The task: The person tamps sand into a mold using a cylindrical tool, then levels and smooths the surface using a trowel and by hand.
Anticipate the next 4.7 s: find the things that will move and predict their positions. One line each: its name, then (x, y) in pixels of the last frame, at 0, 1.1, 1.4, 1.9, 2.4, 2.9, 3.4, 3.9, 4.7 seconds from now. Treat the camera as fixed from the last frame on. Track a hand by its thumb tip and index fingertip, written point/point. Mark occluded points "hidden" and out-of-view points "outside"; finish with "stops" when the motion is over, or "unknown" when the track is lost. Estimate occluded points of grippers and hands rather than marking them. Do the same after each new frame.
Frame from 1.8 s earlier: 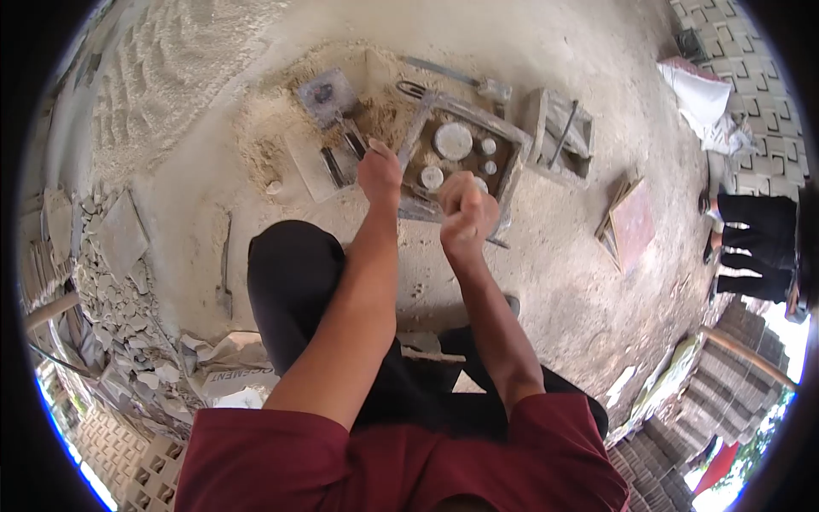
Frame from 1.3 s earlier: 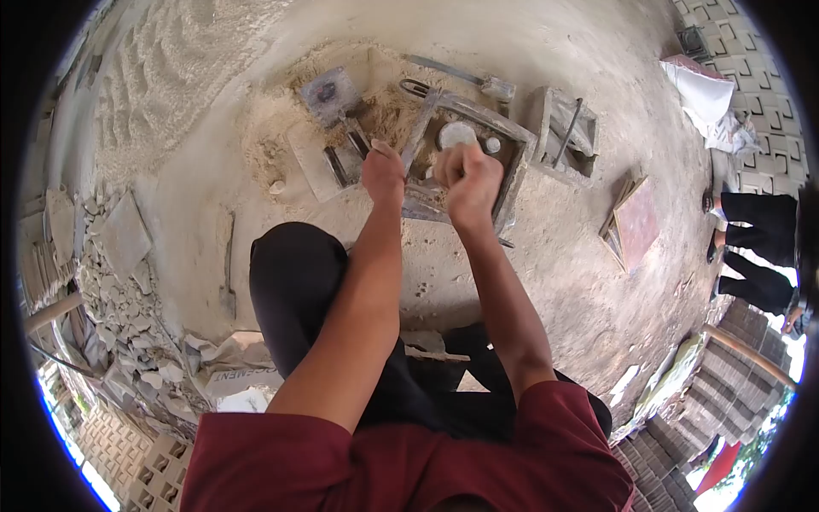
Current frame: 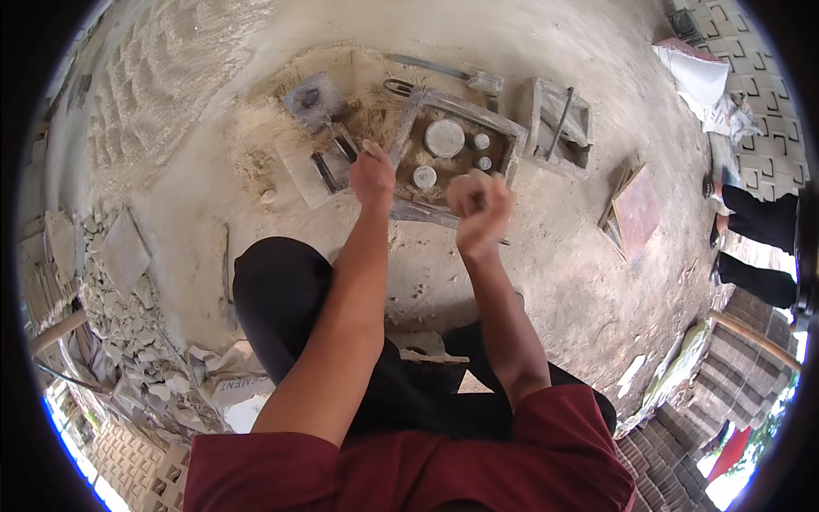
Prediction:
hand tamper with cylindrical handle and flat metal head: (475, 201) (451, 126) (452, 96) (455, 115) (448, 155) (442, 133) (452, 82) (463, 165) (446, 150)
right hand: (498, 176)/(473, 211) (500, 83)/(474, 118) (479, 44)/(468, 86) (451, 77)/(451, 107) (439, 114)/(446, 150) (451, 88)/(443, 128) (446, 48)/(447, 74) (459, 132)/(453, 163) (433, 116)/(429, 141)

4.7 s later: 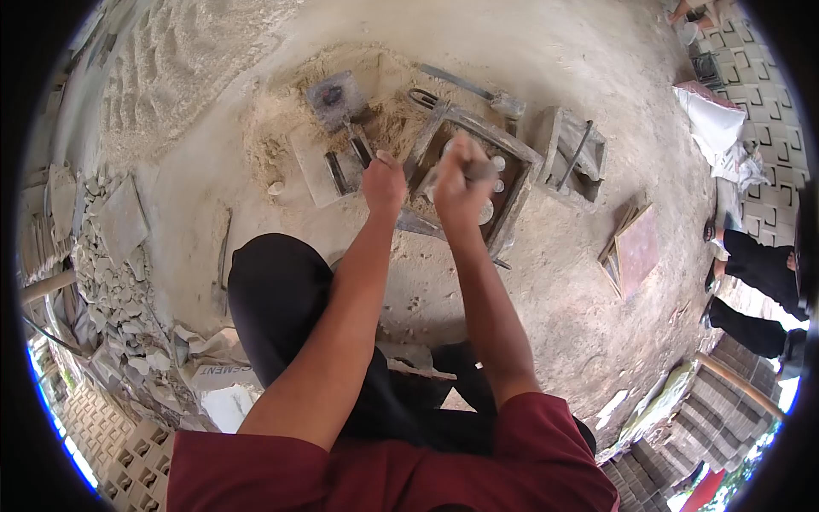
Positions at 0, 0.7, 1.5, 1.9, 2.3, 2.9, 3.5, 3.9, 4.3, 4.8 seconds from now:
hand tamper with cylindrical handle and flat metal head: (466, 173) (490, 101) (503, 110) (521, 134) (558, 153) (568, 165) (535, 128) (540, 137) (525, 153) (520, 131)
left hand: (381, 151)/(388, 172) (384, 151)/(391, 172) (382, 151)/(388, 172) (384, 151)/(391, 174) (385, 152)/(389, 172) (396, 149)/(395, 171) stops
right hand: (458, 136)/(450, 161) (491, 65)/(482, 98) (519, 83)/(509, 115) (522, 93)/(519, 130) (569, 121)/(549, 150) (584, 138)/(561, 161) (536, 95)/(527, 122) (549, 104)/(532, 133) (534, 124)/(517, 156) (511, 107)/(507, 133)

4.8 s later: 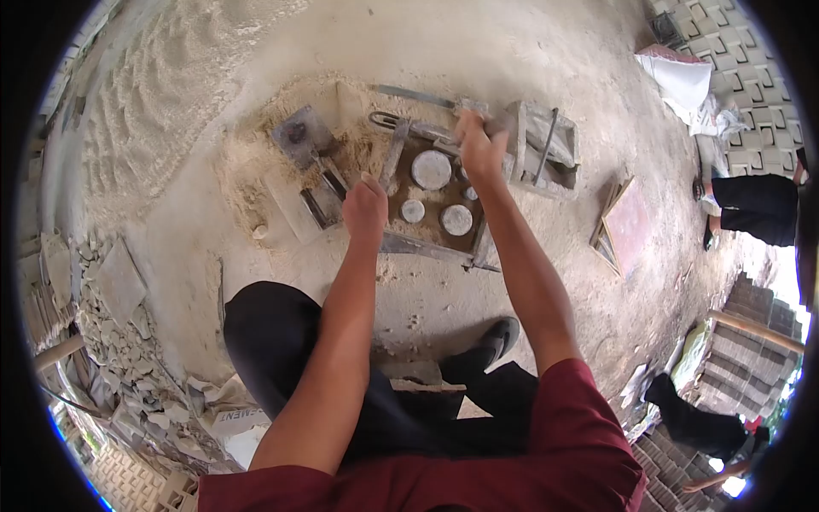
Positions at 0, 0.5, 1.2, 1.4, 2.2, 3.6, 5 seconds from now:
hand tamper with cylindrical handle and flat metal head: (480, 134) (447, 124) (539, 153) (536, 159) (477, 132) (473, 112) (498, 128)
right hand: (467, 112)/(468, 139) (427, 101)/(432, 121) (536, 125)/(522, 153) (527, 130)/(518, 157) (463, 108)/(459, 136) (459, 92)/(458, 114) (478, 105)/(476, 130)

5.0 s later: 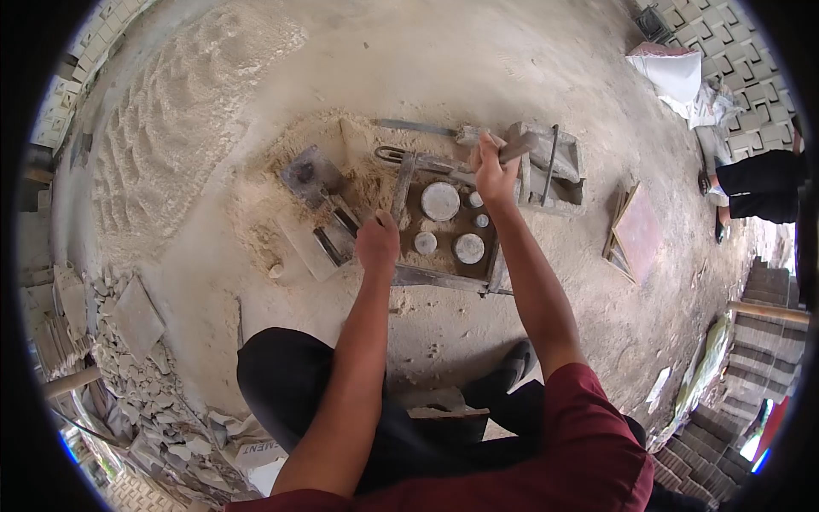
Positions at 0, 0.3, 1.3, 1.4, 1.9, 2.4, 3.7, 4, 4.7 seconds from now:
hand tamper with cylindrical handle and flat metal head: (500, 155) (511, 167) (540, 208) (550, 206) (540, 229) (527, 271) (535, 168) (500, 150) (505, 191)
right hand: (479, 134)/(479, 159) (493, 143)/(493, 167) (541, 178)/(524, 202) (553, 187)/(531, 208) (552, 197)/(533, 224) (530, 240)/(514, 266) (522, 151)/(524, 180) (480, 138)/(485, 159) (499, 159)/(488, 190)

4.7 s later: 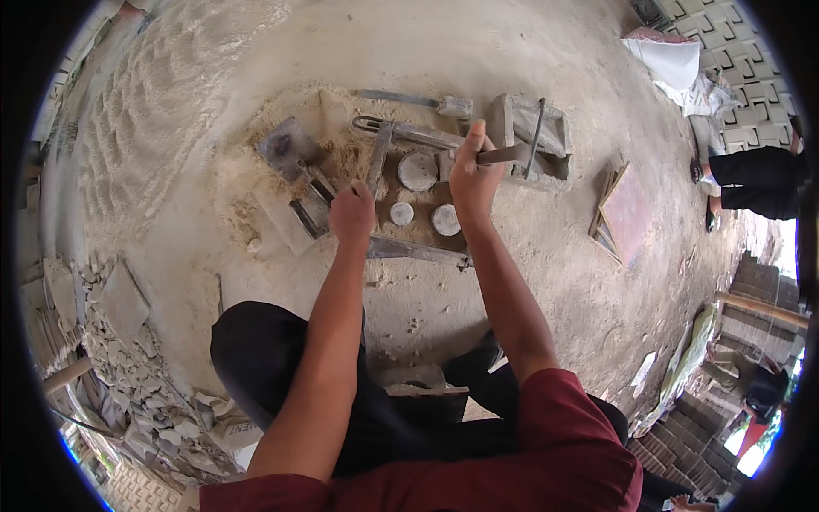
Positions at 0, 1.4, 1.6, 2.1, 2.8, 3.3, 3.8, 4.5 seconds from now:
hand tamper with cylindrical handle and flat metal head: (482, 159) (506, 185) (498, 165) (513, 172) (485, 191) (479, 217) (467, 248) (449, 257)
right hand: (475, 125)/(464, 158) (537, 158)/(509, 172) (519, 148)/(500, 159) (541, 139)/(516, 169) (476, 154)/(471, 187) (473, 186)/(464, 218) (462, 222)/(458, 252) (418, 242)/(438, 255)

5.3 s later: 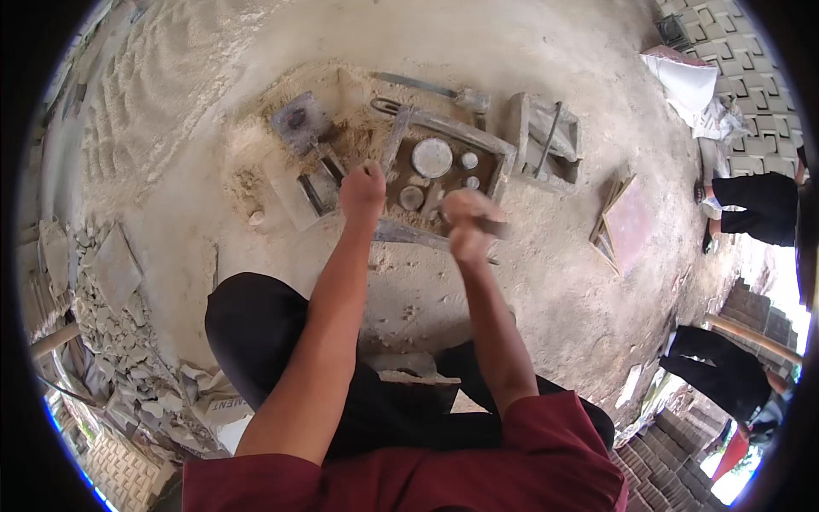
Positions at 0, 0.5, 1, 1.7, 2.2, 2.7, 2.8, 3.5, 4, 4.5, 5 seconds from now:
hand tamper with cylindrical handle and flat metal head: (468, 219) (459, 230) (474, 208) (486, 165) (498, 176) (480, 195) (485, 209) (452, 174) (480, 204) (468, 233) (430, 250)
right hand: (465, 195)/(461, 216) (466, 206)/(456, 230) (466, 175)/(465, 201) (481, 132)/(476, 160) (505, 154)/(490, 175) (494, 168)/(481, 199) (472, 168)/(457, 198) (445, 133)/(439, 173) (484, 174)/(462, 196) (488, 215)/(462, 233) (423, 222)/(417, 245)

